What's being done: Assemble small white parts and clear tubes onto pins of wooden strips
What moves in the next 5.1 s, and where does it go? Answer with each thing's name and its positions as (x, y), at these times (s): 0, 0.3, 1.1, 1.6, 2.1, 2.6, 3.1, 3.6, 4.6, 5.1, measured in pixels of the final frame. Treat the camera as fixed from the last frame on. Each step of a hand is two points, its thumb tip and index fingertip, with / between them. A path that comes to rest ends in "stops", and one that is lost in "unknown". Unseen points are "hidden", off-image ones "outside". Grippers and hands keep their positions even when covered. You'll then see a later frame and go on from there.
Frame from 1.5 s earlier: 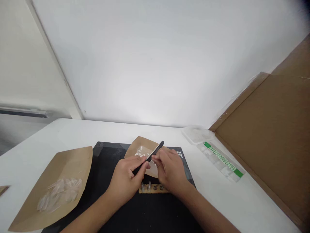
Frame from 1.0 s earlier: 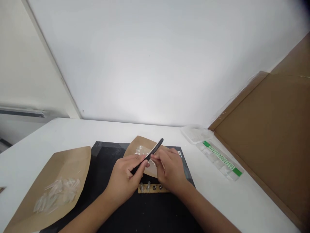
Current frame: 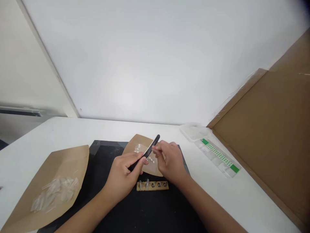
black nail file: (145, 153) (144, 154) (143, 156) (144, 151) (144, 149) (141, 148) (141, 149) (142, 150) (152, 159) (153, 158)
clear nail tip: (152, 148) (151, 148) (148, 156) (149, 152) (153, 150) (169, 150) (175, 152) (175, 158) (157, 158) (157, 160)
left hand: (144, 159)/(148, 164) (145, 161)/(148, 163) (144, 159)/(146, 163) (143, 158)/(145, 155) (141, 158)/(142, 154) (138, 155)/(138, 153) (139, 155)/(138, 154) (139, 156)/(139, 155) (149, 168)/(152, 165) (148, 167)/(151, 164)
right hand: (154, 150)/(156, 158) (154, 150)/(155, 159) (153, 152)/(154, 160) (152, 152)/(153, 152) (154, 151)/(156, 149) (172, 150)/(170, 150) (180, 154)/(175, 154) (179, 158)/(178, 160) (161, 159)/(160, 158) (161, 160)/(160, 160)

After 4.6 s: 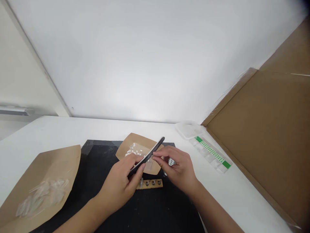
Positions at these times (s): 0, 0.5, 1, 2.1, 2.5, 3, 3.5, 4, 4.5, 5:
black nail file: (147, 157) (147, 156) (147, 154) (146, 155) (145, 154) (144, 154) (144, 155) (144, 156) (117, 136) (100, 140)
clear nail tip: (151, 156) (151, 157) (152, 154) (147, 157) (152, 149) (149, 149) (149, 150) (148, 152) (152, 151) (148, 160)
left hand: (143, 166)/(146, 163) (142, 165)/(146, 162) (142, 165)/(150, 158) (140, 167)/(149, 160) (139, 166)/(148, 159) (139, 165)/(147, 160) (139, 165)/(147, 162) (139, 168)/(146, 166) (114, 144)/(113, 138) (114, 145)/(111, 142)
right hand: (155, 157)/(154, 155) (155, 157)/(154, 158) (156, 154)/(154, 157) (153, 156)/(153, 163) (154, 152)/(154, 158) (152, 152)/(152, 158) (152, 151)/(153, 155) (152, 152)/(152, 156) (155, 151)/(156, 152) (149, 159)/(155, 157)

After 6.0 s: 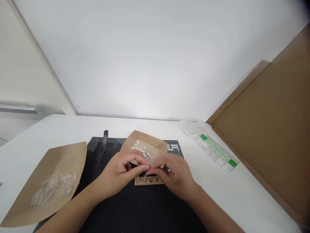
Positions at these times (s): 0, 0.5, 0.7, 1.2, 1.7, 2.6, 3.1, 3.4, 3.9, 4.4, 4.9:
clear nail tip: (150, 166) (146, 171) (147, 171) (149, 172) (150, 176) stops
left hand: (148, 166)/(148, 170) (143, 172)/(143, 177) (144, 167)/(144, 172) (144, 173)/(149, 173) (152, 174)/(149, 175) (152, 175)/(146, 165) (142, 159)/(140, 157) (143, 164)/(143, 164) (149, 182)/(151, 183) (153, 183)/(154, 183) (154, 180)/(154, 184)
right hand: (149, 168)/(151, 170) (155, 170)/(152, 174) (155, 172)/(152, 175) (154, 175)/(153, 177) (145, 188)/(152, 176) (151, 188)/(154, 180) (150, 184)/(155, 176) (151, 184)/(154, 176) (150, 184)/(155, 177) (175, 152)/(176, 154) (175, 156)/(176, 156)

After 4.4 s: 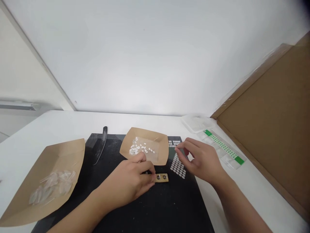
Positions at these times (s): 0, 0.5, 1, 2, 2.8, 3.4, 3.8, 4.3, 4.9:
black nail file: (102, 145) (102, 145) (102, 145) (104, 138) (111, 127) (157, 155) (153, 155) (153, 154) (150, 153)
clear nail tip: (176, 154) (176, 153) (178, 147) (163, 156) (161, 158) (160, 154) (156, 153) (156, 148) (155, 151)
left hand: (155, 182)/(156, 182) (155, 180)/(156, 183) (132, 147)/(132, 142) (110, 146)/(106, 152) (109, 137)/(105, 134) (147, 165)/(154, 156) (148, 162)/(153, 158) (146, 162)/(152, 157) (144, 163)/(149, 157)
right hand: (178, 150)/(180, 151) (178, 153)/(179, 153) (180, 146)/(180, 147) (166, 155)/(167, 159) (165, 156)/(165, 161) (165, 156)/(160, 159) (159, 152)/(162, 162) (161, 149)/(163, 159) (159, 147)/(162, 156)

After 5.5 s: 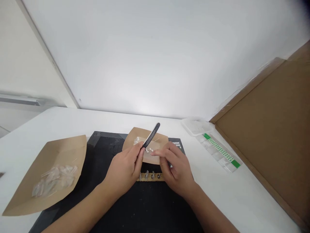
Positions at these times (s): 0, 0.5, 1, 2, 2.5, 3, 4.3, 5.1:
black nail file: (148, 140) (148, 142) (152, 144) (147, 140) (146, 139) (150, 143) (152, 154) (152, 153)
clear nail tip: (152, 153) (152, 150) (149, 154) (155, 151) (158, 142) (161, 156) (156, 151) (156, 150)
left hand: (143, 152)/(146, 144) (143, 153)/(146, 145) (146, 154)/(148, 147) (142, 148)/(145, 145) (142, 148)/(144, 144) (144, 152)/(147, 148) (150, 158)/(149, 170) (149, 157)/(149, 168)
right hand: (162, 153)/(154, 152) (159, 152)/(154, 151) (149, 154)/(149, 153) (159, 150)/(158, 150) (168, 148)/(158, 143) (164, 152)/(164, 154) (158, 148)/(160, 156) (157, 150)/(160, 158)

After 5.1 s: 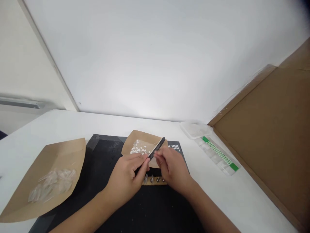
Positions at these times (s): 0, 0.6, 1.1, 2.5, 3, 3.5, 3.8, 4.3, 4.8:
black nail file: (151, 155) (149, 152) (149, 152) (150, 146) (150, 150) (149, 154) (148, 154) (146, 152) (145, 153)
clear nail tip: (155, 153) (155, 145) (154, 146) (163, 145) (162, 146) (161, 146) (158, 147) stops
left hand: (148, 159)/(149, 171) (147, 157)/(146, 169) (147, 157)/(146, 170) (145, 155)/(148, 144) (145, 157)/(149, 144) (147, 157)/(154, 152) (149, 157)/(153, 156) stops
right hand: (157, 152)/(159, 161) (154, 150)/(157, 157) (155, 150)/(158, 158) (165, 145)/(166, 150) (164, 147)/(164, 150) (163, 148)/(162, 152) (161, 148)/(161, 155) (158, 147)/(158, 154) (158, 148)/(160, 158)

